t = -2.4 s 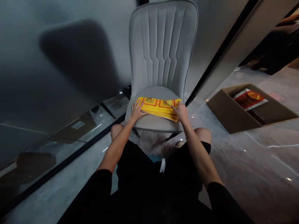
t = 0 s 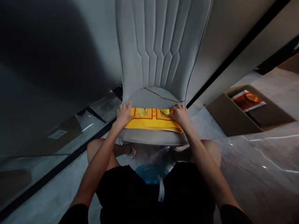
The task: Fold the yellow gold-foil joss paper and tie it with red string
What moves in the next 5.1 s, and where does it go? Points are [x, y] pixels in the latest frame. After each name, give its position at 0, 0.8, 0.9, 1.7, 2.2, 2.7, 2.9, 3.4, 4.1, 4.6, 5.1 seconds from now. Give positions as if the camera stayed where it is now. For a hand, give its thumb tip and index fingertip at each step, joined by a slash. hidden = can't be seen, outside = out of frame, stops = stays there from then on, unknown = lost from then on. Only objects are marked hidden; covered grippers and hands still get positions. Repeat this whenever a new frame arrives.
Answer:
stack of yellow gold-foil joss paper: [154, 119] [153, 121] [152, 121] [154, 121] [155, 121] [155, 121] [155, 121] [155, 121] [155, 121] [158, 115] [160, 115]
left hand: [135, 116]/[131, 102] [152, 134]/[155, 111] [151, 135]/[155, 111] [151, 131]/[157, 111] [152, 133]/[158, 112] [144, 133]/[149, 109] [142, 132]/[149, 110] [143, 133]/[147, 109] [139, 118]/[138, 115] [136, 111]/[137, 108] [144, 118]/[143, 111]
right hand: [168, 113]/[168, 109] [160, 117]/[164, 112] [161, 117]/[164, 113] [164, 118]/[168, 109] [173, 117]/[173, 111] [170, 119]/[170, 112] [170, 120]/[171, 112] [168, 115]/[169, 106] [167, 119]/[168, 113] [179, 113]/[177, 112] [178, 116]/[176, 115]

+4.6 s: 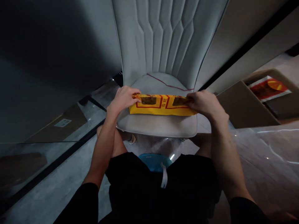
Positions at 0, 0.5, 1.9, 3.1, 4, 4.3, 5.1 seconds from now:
stack of yellow gold-foil joss paper: [163, 105] [165, 106] [162, 112] [163, 111] [162, 113] [163, 112] [165, 113]
left hand: [139, 101]/[140, 97] [148, 108]/[146, 101] [150, 104]/[147, 103] [167, 122]/[165, 110] [171, 130]/[165, 124] [168, 131]/[162, 123] [167, 135]/[163, 123]
right hand: [188, 104]/[185, 102] [186, 106]/[184, 106] [176, 104]/[180, 106] [186, 102]/[182, 97] [148, 102]/[148, 105] [147, 103]/[147, 105] [144, 103]/[145, 103]

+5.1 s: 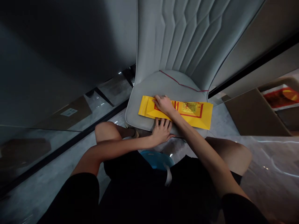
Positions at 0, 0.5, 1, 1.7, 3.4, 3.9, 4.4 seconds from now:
single yellow gold-foil joss paper sheet: [179, 112] [179, 112] [179, 112] [178, 111] [172, 110] stops
left hand: [174, 135]/[170, 122] [170, 131]/[167, 118] [171, 132]/[167, 118] [161, 106]/[159, 95] [159, 102]/[156, 99] [159, 101]/[157, 97] [158, 99]/[156, 96]
right hand: [153, 100]/[154, 100] [153, 101]/[154, 101] [155, 100]/[153, 99] [158, 100]/[157, 99] [181, 104]/[183, 107] [180, 105]/[184, 108] [163, 184]/[160, 172]

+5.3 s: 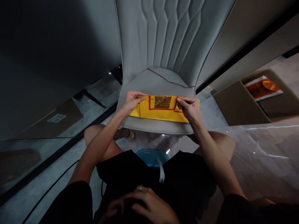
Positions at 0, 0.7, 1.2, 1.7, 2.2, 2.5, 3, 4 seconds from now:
single yellow gold-foil joss paper sheet: [162, 107] [162, 109] [160, 115] [159, 118] [159, 118] [155, 118] [150, 114] [161, 109]
left hand: [150, 97]/[146, 96] [147, 98]/[149, 96] [169, 101]/[166, 100] [169, 102]/[164, 104] [163, 98]/[160, 102] [157, 96]/[154, 100] [150, 92]/[148, 96] [149, 104]/[148, 101]
right hand: [131, 205]/[121, 198] [141, 172]/[137, 165] [167, 93]/[169, 103] [162, 98]/[170, 107] [158, 100]/[162, 106] [153, 136]/[147, 139] [138, 204]/[129, 197] [130, 219]/[119, 209]

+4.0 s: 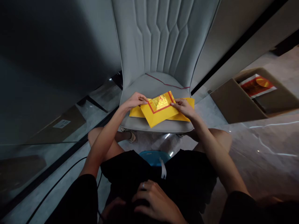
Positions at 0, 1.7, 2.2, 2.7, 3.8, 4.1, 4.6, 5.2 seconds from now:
single yellow gold-foil joss paper sheet: [159, 109] [157, 108] [157, 105] [157, 105] [159, 110] [157, 111] [156, 117] [159, 120]
left hand: [148, 105]/[147, 103] [145, 107]/[145, 106] [145, 102]/[143, 102] [146, 102]/[142, 100] [147, 105]/[143, 102] [146, 105]/[143, 103] [158, 106]/[155, 107] [169, 107]/[161, 109]
right hand: [135, 210]/[124, 204] [128, 210]/[119, 200] [169, 100]/[168, 109] unknown

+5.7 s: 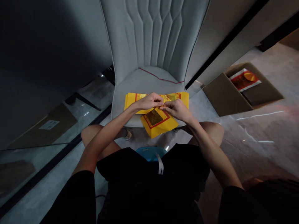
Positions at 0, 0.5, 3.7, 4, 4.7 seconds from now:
single yellow gold-foil joss paper sheet: [157, 121] [153, 114] [143, 126] [154, 96] [170, 117]
left hand: [164, 106]/[157, 108] [153, 94]/[149, 97] [148, 113]/[147, 111] [146, 85]/[140, 89] [167, 103]/[165, 99]
right hand: [156, 106]/[163, 112] [166, 110]/[174, 119] [156, 118]/[157, 122] [162, 99]/[161, 97] [164, 94]/[162, 94]

